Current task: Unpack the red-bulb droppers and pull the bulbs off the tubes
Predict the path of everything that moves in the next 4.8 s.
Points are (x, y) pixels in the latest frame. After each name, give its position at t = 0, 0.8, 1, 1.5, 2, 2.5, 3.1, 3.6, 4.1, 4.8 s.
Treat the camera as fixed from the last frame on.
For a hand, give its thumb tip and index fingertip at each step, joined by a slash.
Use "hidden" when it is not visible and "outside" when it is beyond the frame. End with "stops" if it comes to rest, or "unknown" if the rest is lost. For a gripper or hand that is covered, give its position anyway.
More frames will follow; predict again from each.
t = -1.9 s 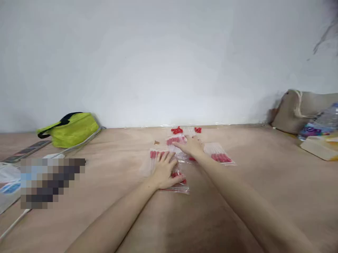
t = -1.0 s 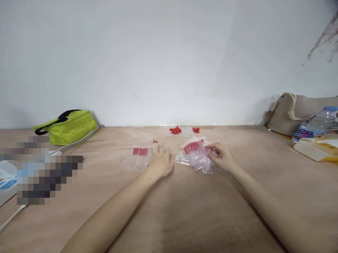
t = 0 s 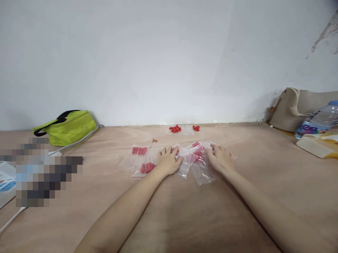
clear zip bag of red-bulb droppers: (186, 157) (186, 157) (186, 157) (186, 157) (192, 158) (195, 157) (194, 160) (194, 161) (191, 165) (186, 157)
clear zip bag of red-bulb droppers: (146, 166) (124, 168) stops
clear zip bag of red-bulb droppers: (181, 159) (175, 156) (175, 156) (172, 153) (159, 151) (153, 151) stops
clear zip bag of red-bulb droppers: (203, 166) (214, 162) (223, 160) (239, 160) stops
left hand: (182, 157)/(178, 147) (161, 152)/(165, 148) (165, 147)/(167, 143) (186, 161)/(180, 152) (174, 158)/(179, 150) (185, 159)/(183, 151) (188, 164)/(189, 155) (185, 160)/(187, 155) (186, 159)/(184, 154) (193, 169)/(193, 165)
right hand: (207, 149)/(209, 146) (213, 155)/(208, 149) (218, 152)/(215, 149) (199, 158)/(200, 148) (194, 171)/(189, 156) (199, 161)/(200, 151) (196, 167)/(196, 155) (195, 172)/(194, 156) (197, 182)/(191, 161) (195, 165)/(190, 164)

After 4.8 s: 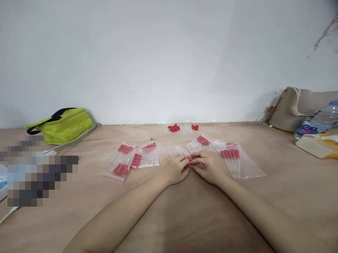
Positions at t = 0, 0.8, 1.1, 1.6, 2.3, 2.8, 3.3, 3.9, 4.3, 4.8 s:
clear zip bag of red-bulb droppers: (184, 157) (185, 156) (184, 156) (185, 156) (184, 156) (188, 162) (187, 162) (186, 163) (185, 164) (185, 166)
left hand: (191, 169)/(191, 165) (185, 164)/(182, 167) (185, 169)/(183, 169) (188, 166)/(186, 165) (182, 154)/(183, 156) (179, 159)/(185, 151) (183, 168)/(182, 158) (183, 172)/(187, 158) (182, 171)/(185, 155) (182, 170)/(184, 157)
right hand: (193, 165)/(188, 164) (193, 163)/(190, 165) (191, 166)/(188, 168) (192, 164)/(190, 166) (190, 164)/(189, 166) (201, 164)/(201, 166) unknown

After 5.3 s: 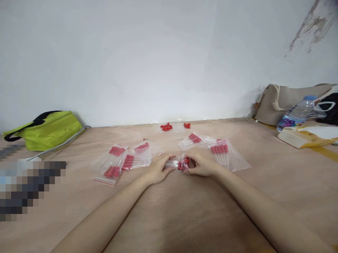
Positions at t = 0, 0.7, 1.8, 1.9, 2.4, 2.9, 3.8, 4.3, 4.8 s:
clear zip bag of red-bulb droppers: (177, 164) (176, 167) (176, 167) (176, 167) (175, 167) (167, 169) (167, 166) (171, 171) (174, 175)
bunch of red-bulb droppers: hidden (189, 165) (188, 162) (189, 160) (193, 157) (201, 138) (180, 150) (180, 153) (180, 153)
left hand: (174, 168)/(177, 156) (177, 175)/(177, 158) (175, 177)/(174, 158) (174, 177)/(173, 157) (172, 177)/(171, 158) (168, 169)/(164, 155) (165, 164)/(162, 160) (170, 169)/(175, 166) (175, 180)/(177, 164)
right hand: (186, 172)/(187, 166) (190, 173)/(188, 168) (191, 170)/(186, 164) (193, 167)/(187, 160) (191, 155)/(191, 154) (199, 137)/(198, 135) (178, 159)/(174, 154) (175, 165)/(183, 169) (185, 173)/(186, 174)

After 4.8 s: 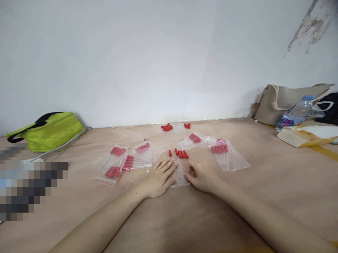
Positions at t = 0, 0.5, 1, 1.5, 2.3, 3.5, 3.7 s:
clear zip bag of red-bulb droppers: (175, 174) (169, 182) (135, 146) (137, 149) stops
clear zip bag of red-bulb droppers: (192, 141) (192, 141) (192, 141) (192, 141) (207, 131) (174, 181) (173, 182)
left hand: (175, 180)/(178, 164) (169, 168)/(164, 161) (133, 141)/(129, 141) (161, 155)/(159, 147) (156, 155)/(155, 147) (182, 174)/(187, 174) (182, 173)/(184, 174)
right hand: (186, 173)/(187, 174) (185, 173)/(181, 171) (192, 162)/(191, 164) (200, 138)/(204, 137) (218, 124)/(218, 124) (181, 177)/(191, 167) (182, 175)/(191, 167)

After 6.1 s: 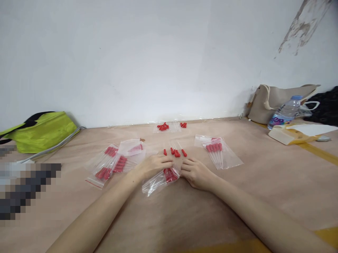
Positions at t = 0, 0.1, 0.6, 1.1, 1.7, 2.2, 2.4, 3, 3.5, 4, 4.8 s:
clear zip bag of red-bulb droppers: (162, 179) (163, 178) (170, 178) (171, 176) (171, 176) stops
bunch of red-bulb droppers: hidden hidden hidden hidden hidden (178, 170) (184, 165) (205, 145) (192, 146) (188, 149) (185, 151)
left hand: (170, 166)/(172, 169) (168, 164)/(174, 166) (167, 187)/(168, 161) (168, 182)/(170, 165) (169, 181)/(172, 169) (169, 180)/(172, 165) stops
right hand: (182, 174)/(182, 177) (185, 174)/(184, 177) (180, 177)/(176, 171) (182, 180)/(175, 171) (181, 182)/(176, 170) (179, 177)/(179, 170) (184, 172)/(185, 164) (205, 144)/(206, 142) (190, 149)/(189, 145) (185, 150)/(188, 146) (188, 150)/(190, 153)

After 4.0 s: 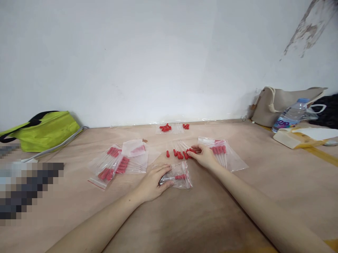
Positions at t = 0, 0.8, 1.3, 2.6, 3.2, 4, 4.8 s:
clear zip bag of red-bulb droppers: (176, 176) (176, 175) (175, 176) (175, 175) (177, 177) (173, 178) (131, 147)
single red-bulb dropper: (180, 177) (180, 177) (180, 177) (191, 163) (189, 151) hidden hidden
left hand: (173, 182)/(174, 168) (173, 183)/(174, 168) (173, 182)/(174, 168) (173, 184)/(173, 166) (173, 187)/(180, 174) (164, 175)/(161, 172) (128, 151)/(125, 137)
right hand: (188, 152)/(191, 147) (192, 151)/(193, 154) (188, 153)/(190, 155) (196, 162)/(197, 160) (190, 151)/(186, 148) (188, 155)/(186, 153) (191, 155)/(188, 153)

